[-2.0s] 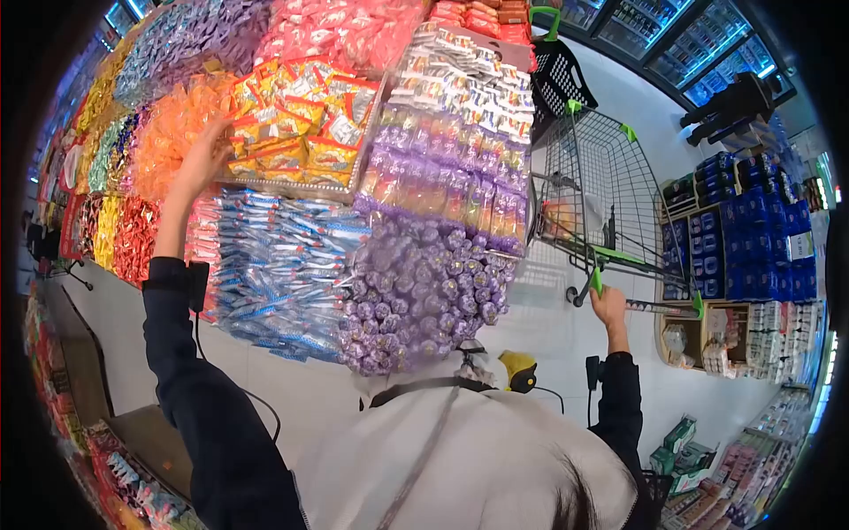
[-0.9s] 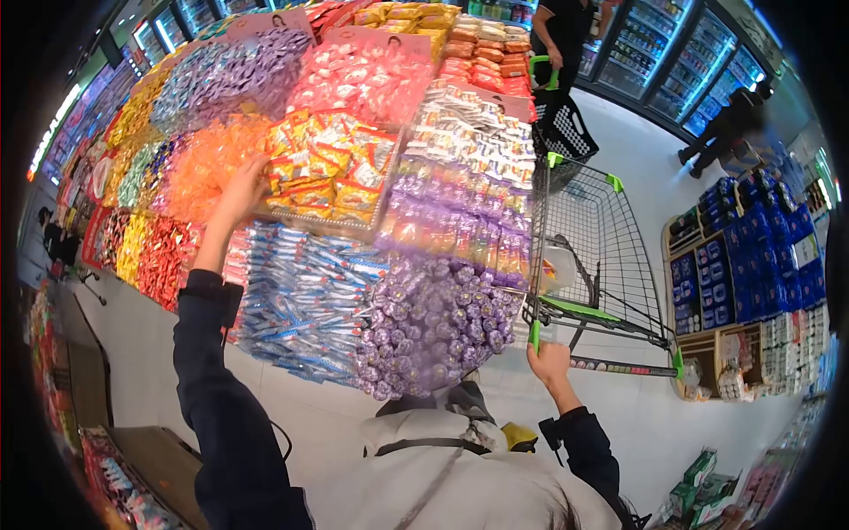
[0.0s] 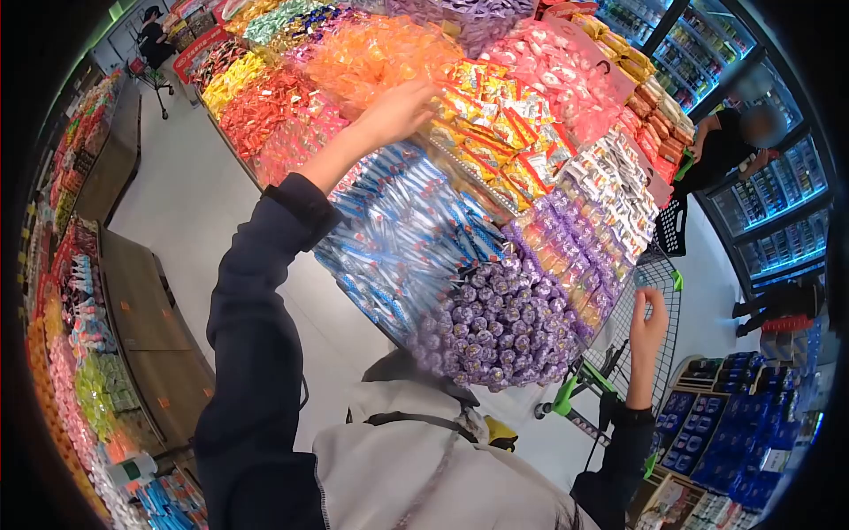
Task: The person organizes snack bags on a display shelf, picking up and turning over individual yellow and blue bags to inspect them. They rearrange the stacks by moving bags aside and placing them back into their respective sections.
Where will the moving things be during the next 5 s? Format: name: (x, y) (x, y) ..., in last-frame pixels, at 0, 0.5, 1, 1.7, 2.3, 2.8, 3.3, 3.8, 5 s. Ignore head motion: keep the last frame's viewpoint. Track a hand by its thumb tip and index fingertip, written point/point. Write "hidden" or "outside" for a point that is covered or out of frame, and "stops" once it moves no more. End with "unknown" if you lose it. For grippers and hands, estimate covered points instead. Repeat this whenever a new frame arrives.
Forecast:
yellow snack bag with red edges: hidden hidden hidden hidden hidden hidden (481, 100) (468, 55) (412, 167)
left hand: (429, 114)/(440, 93) (426, 88)/(438, 75) (413, 110)/(418, 101) (401, 121)/(414, 118) (420, 108)/(423, 103) (426, 114)/(430, 110) (427, 102)/(436, 92) (413, 72)/(425, 63) (393, 177)/(412, 173)
right hand: (642, 295)/(641, 294) (527, 147)/(528, 146) (455, 107)/(460, 100) (449, 87)/(455, 79) (440, 111)/(442, 105) (440, 110)/(439, 107) (469, 107)/(476, 99) (479, 48)/(486, 49) (420, 170)/(430, 156)

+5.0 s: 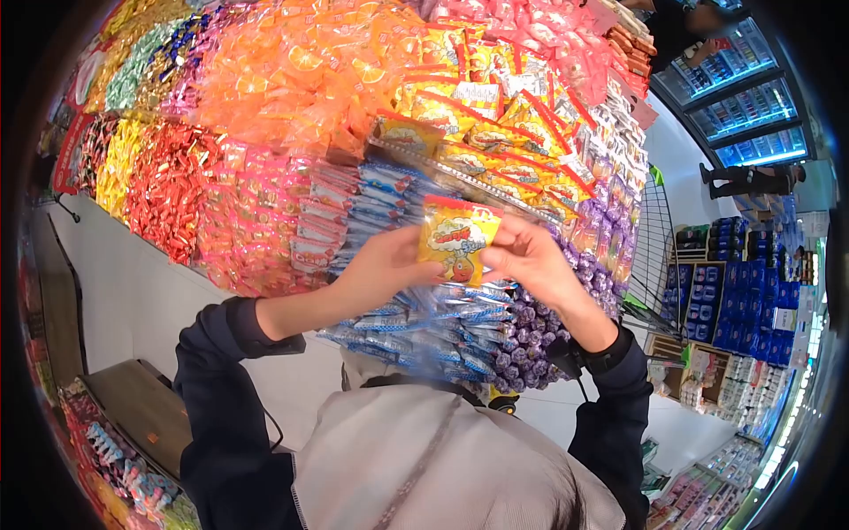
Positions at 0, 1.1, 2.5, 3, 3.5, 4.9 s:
yellow snack bag with red edges: (458, 241) (461, 262) (565, 118) (532, 119) (498, 133) (548, 125)
left hand: (443, 269)/(453, 241) (430, 275)/(442, 256) (479, 127)/(488, 110) (472, 123)/(488, 117) (475, 121)/(472, 120) (476, 142)/(492, 136)
right hand: (481, 251)/(470, 211) (479, 274)/(466, 247) (577, 128)/(582, 108) (545, 137)/(547, 112) (495, 139)/(487, 136) (593, 134)/(590, 125)

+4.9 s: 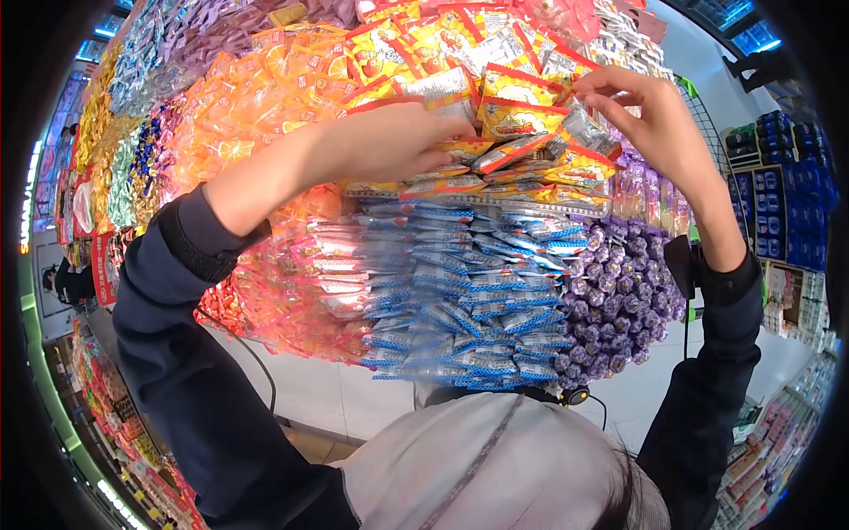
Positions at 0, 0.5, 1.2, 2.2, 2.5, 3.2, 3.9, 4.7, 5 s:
yellow snack bag with red edges: (519, 89) (512, 87) (513, 100) (522, 131) (534, 122) (517, 134) (511, 134) (520, 138) (520, 138)
left hand: (448, 161)/(468, 142) (447, 163)/(470, 147) (465, 155)/(479, 129) (467, 155)/(476, 122) (456, 138)/(470, 107) (490, 98)/(473, 85) (498, 106)/(501, 100) (550, 126)/(510, 120) (540, 123)/(513, 108)
right hand: (593, 98)/(585, 85) (536, 112)/(525, 101) (530, 89)/(519, 72) (534, 120)/(515, 110) (571, 76)/(564, 66) (537, 130)/(509, 114) (528, 137)/(509, 117) (580, 132)/(590, 121) (602, 115)/(607, 108)

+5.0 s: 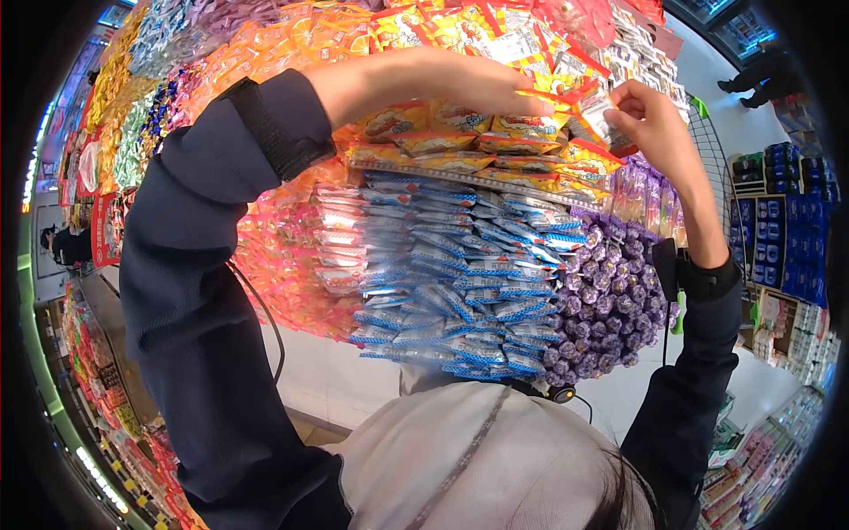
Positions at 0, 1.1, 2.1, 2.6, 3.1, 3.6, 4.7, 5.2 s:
yellow snack bag with red edges: (604, 119) (491, 311) (494, 301) (492, 295) (490, 294) (492, 296) (497, 286) (524, 313)
left hand: (549, 113)/(524, 99) (481, 344)/(480, 287) (476, 331)/(478, 294) (474, 327)/(476, 290) (472, 323)/(473, 284) unknown
right hand: (609, 113)/(615, 108) (539, 308)/(539, 279) (525, 295)/(516, 283) (518, 301)/(510, 285) (503, 319)/(497, 285) (503, 321)/(497, 283) (550, 275)/(520, 268) (540, 322)/(531, 294)

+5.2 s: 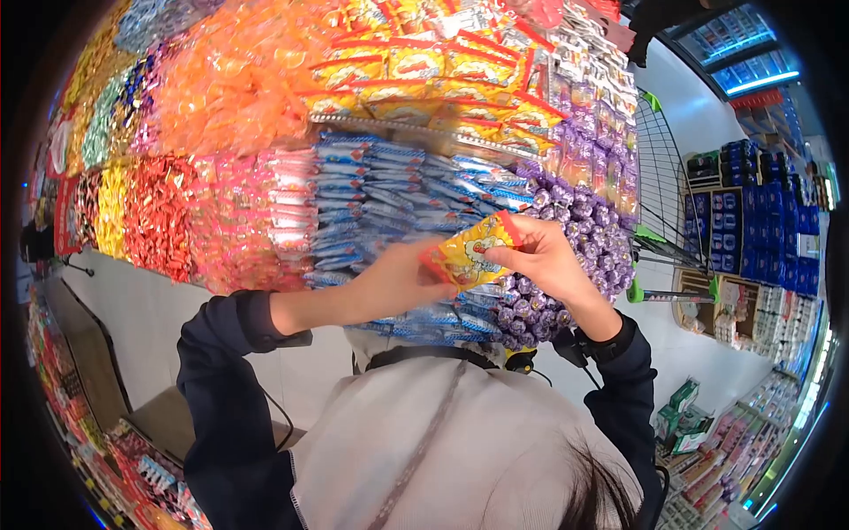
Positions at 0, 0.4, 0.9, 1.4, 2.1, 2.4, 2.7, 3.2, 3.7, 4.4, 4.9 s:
yellow snack bag with red edges: (474, 252) (593, 68) (531, 101) (529, 97) (532, 88) stops
yellow snack bag with red edges: hidden (529, 40) (529, 40) (529, 40) (524, 39) (525, 41) (580, 13) (477, 227) (452, 244) (455, 236) (582, 157)
left hand: (454, 288)/(459, 257) (453, 126)/(467, 98) (457, 89)/(463, 76) (453, 85)/(461, 79) (453, 85)/(461, 80) (452, 85)/(460, 79) (465, 77)/(473, 56) (472, 261)/(481, 243) (448, 262)/(457, 252) (446, 257)/(456, 237) (492, 199)/(510, 168)
right hand: (490, 253)/(479, 227) (605, 71)/(604, 54) (539, 109)/(529, 91) (534, 108)/(526, 83) (540, 53)/(537, 41) (540, 42)/(541, 37) (624, 5)/(626, 10) (479, 186)/(479, 192) (474, 216)/(467, 217) (476, 218)/(475, 208) (600, 166)/(606, 142)

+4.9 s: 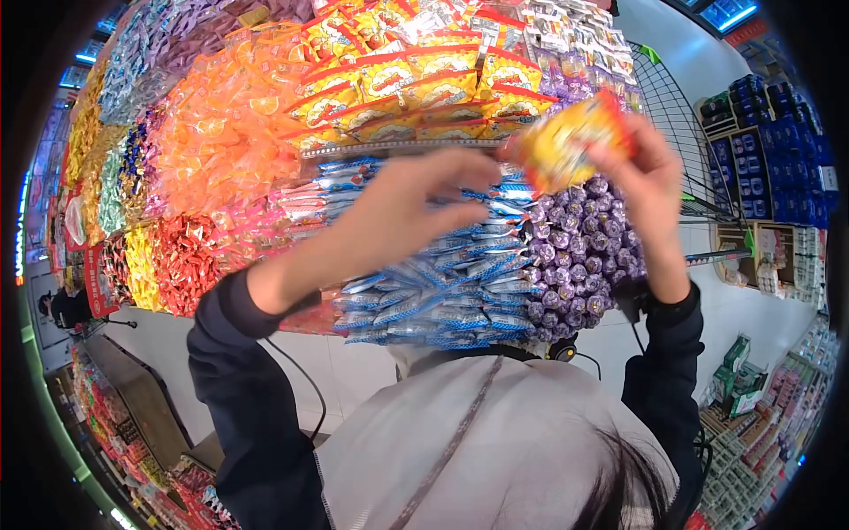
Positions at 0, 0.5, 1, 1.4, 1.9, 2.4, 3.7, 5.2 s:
yellow snack bag with red edges: (512, 73) (517, 74) (525, 96) (527, 102) (526, 96) (526, 84) stops
yellow snack bag with red edges: (568, 143) (568, 22) (530, 59) (533, 76) (533, 74) hidden (507, 70) (507, 70)
yellow snack bag with red edges: hidden hidden hidden hidden hidden (528, 37) (507, 190) (461, 215)
left hand: (481, 208)/(495, 170) (490, 62)/(498, 52) (498, 87)/(506, 79) (501, 88)/(512, 81) (503, 81)/(512, 69) (408, 36)/(415, 21) (454, 213)/(463, 169) (447, 240)/(447, 209)
right hand: (591, 147)/(593, 118) (584, 25)/(585, 13) (529, 69)/(527, 56) (522, 83)/(517, 72) (529, 83)/(520, 76) (545, 38)/(544, 34) (541, 157)/(527, 159) (493, 216)/(490, 183)

